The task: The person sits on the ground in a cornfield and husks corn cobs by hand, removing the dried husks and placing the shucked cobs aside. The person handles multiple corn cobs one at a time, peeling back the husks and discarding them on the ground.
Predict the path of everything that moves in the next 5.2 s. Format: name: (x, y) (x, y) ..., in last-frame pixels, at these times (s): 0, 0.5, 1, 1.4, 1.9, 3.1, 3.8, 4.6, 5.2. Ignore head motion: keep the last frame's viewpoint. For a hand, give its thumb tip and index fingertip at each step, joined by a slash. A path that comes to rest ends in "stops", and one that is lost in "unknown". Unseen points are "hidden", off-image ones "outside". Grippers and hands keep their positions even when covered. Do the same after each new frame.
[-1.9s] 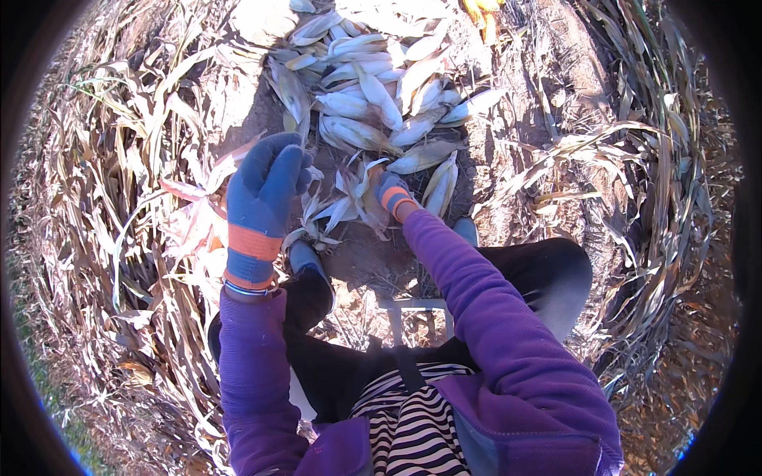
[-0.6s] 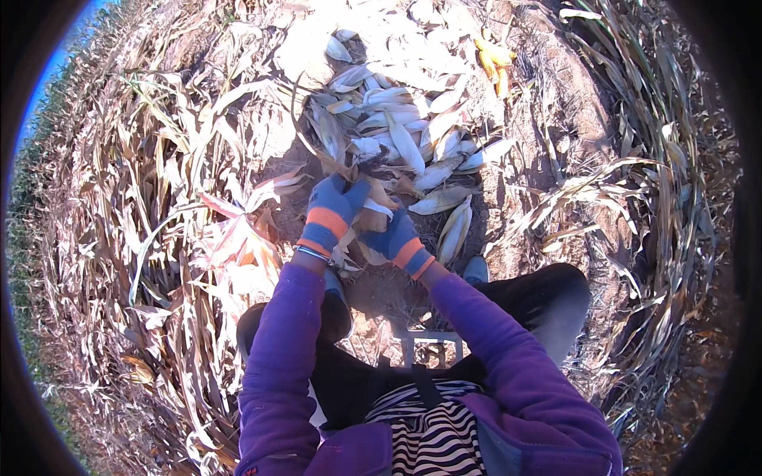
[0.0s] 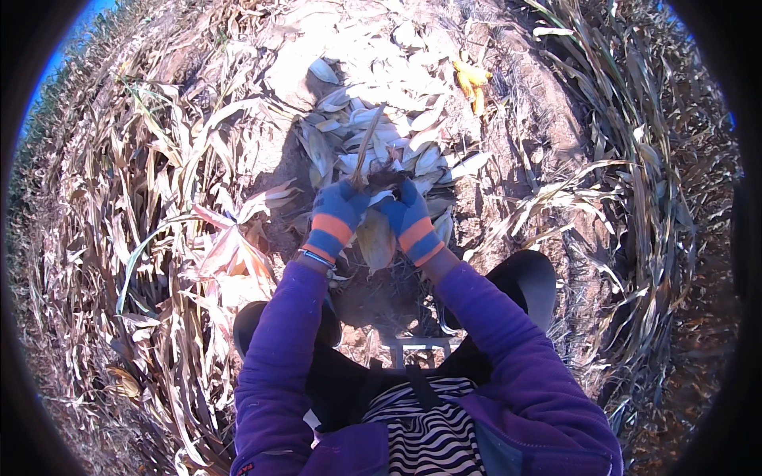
corn cob: (376, 224) (371, 218) (379, 224) (340, 201) (342, 195) (379, 199) (407, 179) (425, 188) (440, 192)
left hand: (368, 192)/(368, 188) (350, 181)/(354, 179) (367, 185)/(367, 181) (301, 164)/(304, 167) (294, 157)/(304, 157) (327, 173)/(342, 166) (339, 182)/(354, 176) (277, 182)/(288, 183) (266, 164)/(250, 166)
right hand: (380, 199)/(380, 181) (385, 212)/(382, 199) (388, 207)/(386, 187) (392, 267)/(384, 256) (391, 263)/(375, 243) (379, 222)/(400, 184) (407, 195)/(421, 169) (443, 178)/(439, 174) (450, 181)/(446, 182)

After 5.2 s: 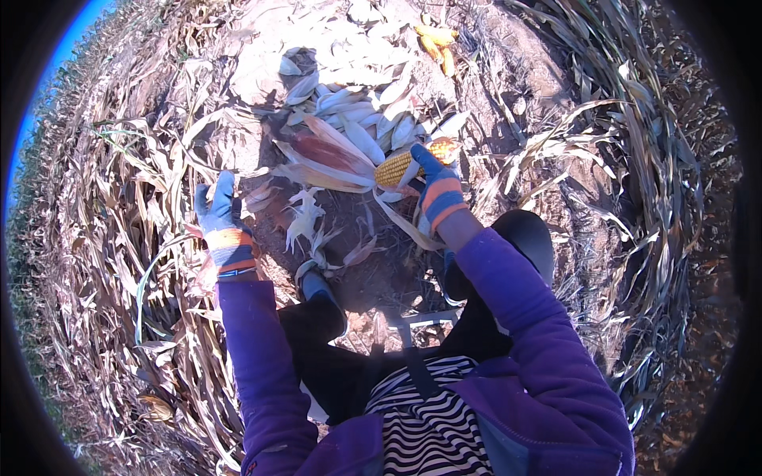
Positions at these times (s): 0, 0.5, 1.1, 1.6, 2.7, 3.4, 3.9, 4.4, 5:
corn cob: (408, 164) (381, 185) (376, 191) (379, 211) (369, 214) (360, 214) (361, 212) (356, 207) (353, 206)
left hand: (224, 177)/(212, 182) (364, 204)/(350, 180) (363, 224)/(351, 197) (347, 216)/(353, 195) (330, 208)/(333, 193) (322, 209)/(320, 195) (319, 198)/(317, 190) (310, 191)/(306, 184) (305, 185)/(306, 170)
right hand: (415, 150)/(414, 152) (385, 172)/(387, 169) (383, 173)/(384, 165) (390, 225)/(388, 197) (380, 232)/(385, 213) (368, 232)/(379, 218) (363, 231)/(375, 219) (361, 234)/(375, 219) (354, 228)/(356, 216)

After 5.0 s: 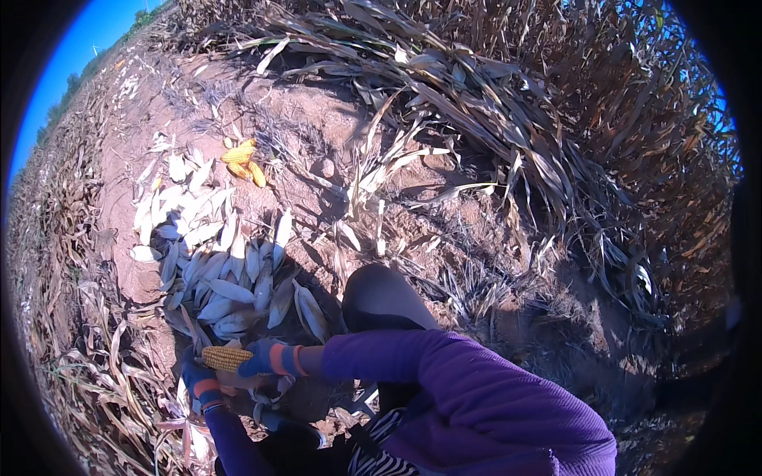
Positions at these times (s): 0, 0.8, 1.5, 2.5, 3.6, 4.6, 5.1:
corn cob: (227, 359) (234, 350) (280, 331) (236, 179) stops
corn cob: (311, 312) (311, 312) (311, 312) (316, 318) (282, 312) (193, 329) (186, 332)
left hand: (201, 358)/(195, 346) (182, 353)/(181, 352) (178, 420)/(150, 411) (223, 379)/(211, 364) (237, 362)/(232, 360) (165, 354)/(161, 348) (178, 345)/(172, 340)
right hand: (240, 374)/(241, 362) (242, 356)/(244, 361) (268, 334)/(276, 341) (304, 301)/(311, 291) (278, 290)/(279, 290) (218, 333)/(223, 338) (201, 343)/(190, 325)

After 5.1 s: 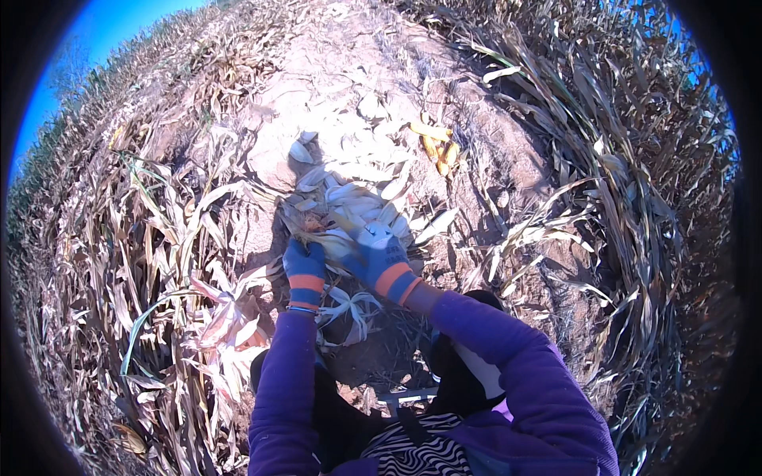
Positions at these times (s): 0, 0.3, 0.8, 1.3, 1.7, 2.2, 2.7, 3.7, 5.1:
corn cob: (333, 238) (339, 241) (362, 266) (357, 273) (362, 272) (361, 275) (361, 272) (305, 262) (336, 257)
left hand: (314, 242)/(309, 234) (332, 244)/(326, 236) (344, 247)/(339, 242) (336, 246)/(336, 239) (343, 248)/(339, 241) (342, 247)/(339, 241) (342, 242)/(343, 235) (252, 234)/(257, 241) (302, 230)/(314, 224)
right hand: (349, 258)/(351, 237) (344, 249)/(347, 233) (353, 246)/(352, 237) (352, 253)/(354, 243) (354, 255)/(359, 241) (355, 255)/(357, 246) (359, 249)/(360, 238) (375, 315)/(372, 304) (348, 274)/(353, 250)

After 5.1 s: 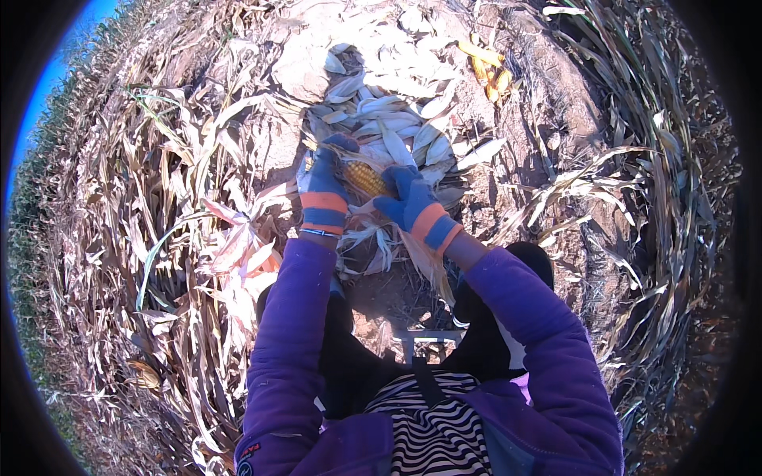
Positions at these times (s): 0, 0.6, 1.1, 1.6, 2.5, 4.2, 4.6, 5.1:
corn cob: (366, 180) (383, 170) (399, 163) (412, 154) (420, 157) (409, 186) (396, 190) (378, 194)
dried corn husk: hidden hidden hidden (363, 162) (353, 143) (381, 208) (371, 205) (346, 188)
left hand: (326, 145)/(342, 139) (337, 154)/(353, 146) (350, 153)/(357, 148) (316, 153)/(318, 141) (289, 148)/(284, 134) (366, 196)/(365, 176) (355, 194)/(353, 180) (340, 191)/(332, 178)
right hand: (378, 200)/(387, 173) (373, 189)/(390, 165) (382, 172)/(392, 156) (448, 131)/(448, 130) (448, 140)/(450, 142) (435, 203)/(437, 177) (418, 207)/(431, 181) (392, 218)/(413, 198)

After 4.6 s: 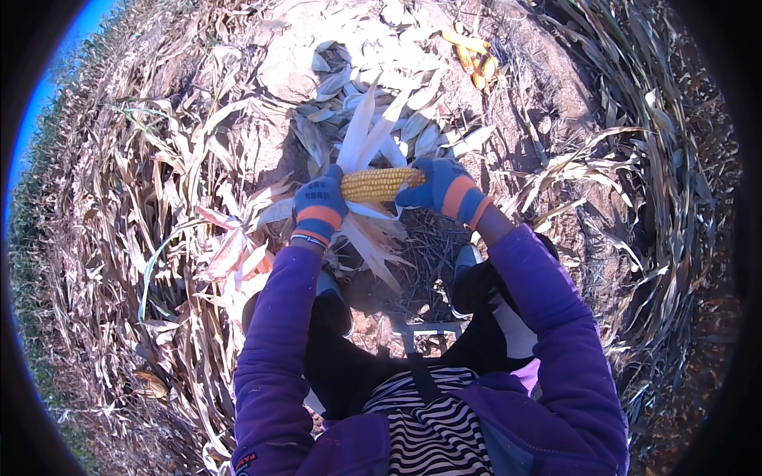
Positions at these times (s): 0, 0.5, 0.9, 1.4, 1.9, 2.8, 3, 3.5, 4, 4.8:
corn cob: (381, 184) (361, 191) (360, 180) (355, 181) (365, 176) (356, 188) (339, 193) (346, 195) (371, 194) (470, 37)
dried corn husk: (348, 202) (323, 186) (320, 185) (261, 174) (230, 225) (299, 215) stops
left hand: (341, 191)/(338, 177) (326, 190)/(317, 177) (319, 179)/(311, 167) (271, 173)/(248, 164) (230, 232)/(199, 214) (260, 184)/(250, 172) (319, 186)/(311, 171) (324, 200)/(324, 189) (282, 185)/(286, 180) (271, 216)/(251, 189)
right hand: (403, 200)/(416, 173) (377, 213)/(398, 191) (384, 190)/(379, 188) (387, 171)/(374, 177) (395, 168)/(391, 182) (387, 177)/(391, 188) (377, 193)/(383, 195) (384, 191)/(389, 196) (389, 187)/(389, 196) (466, 86)/(468, 87)

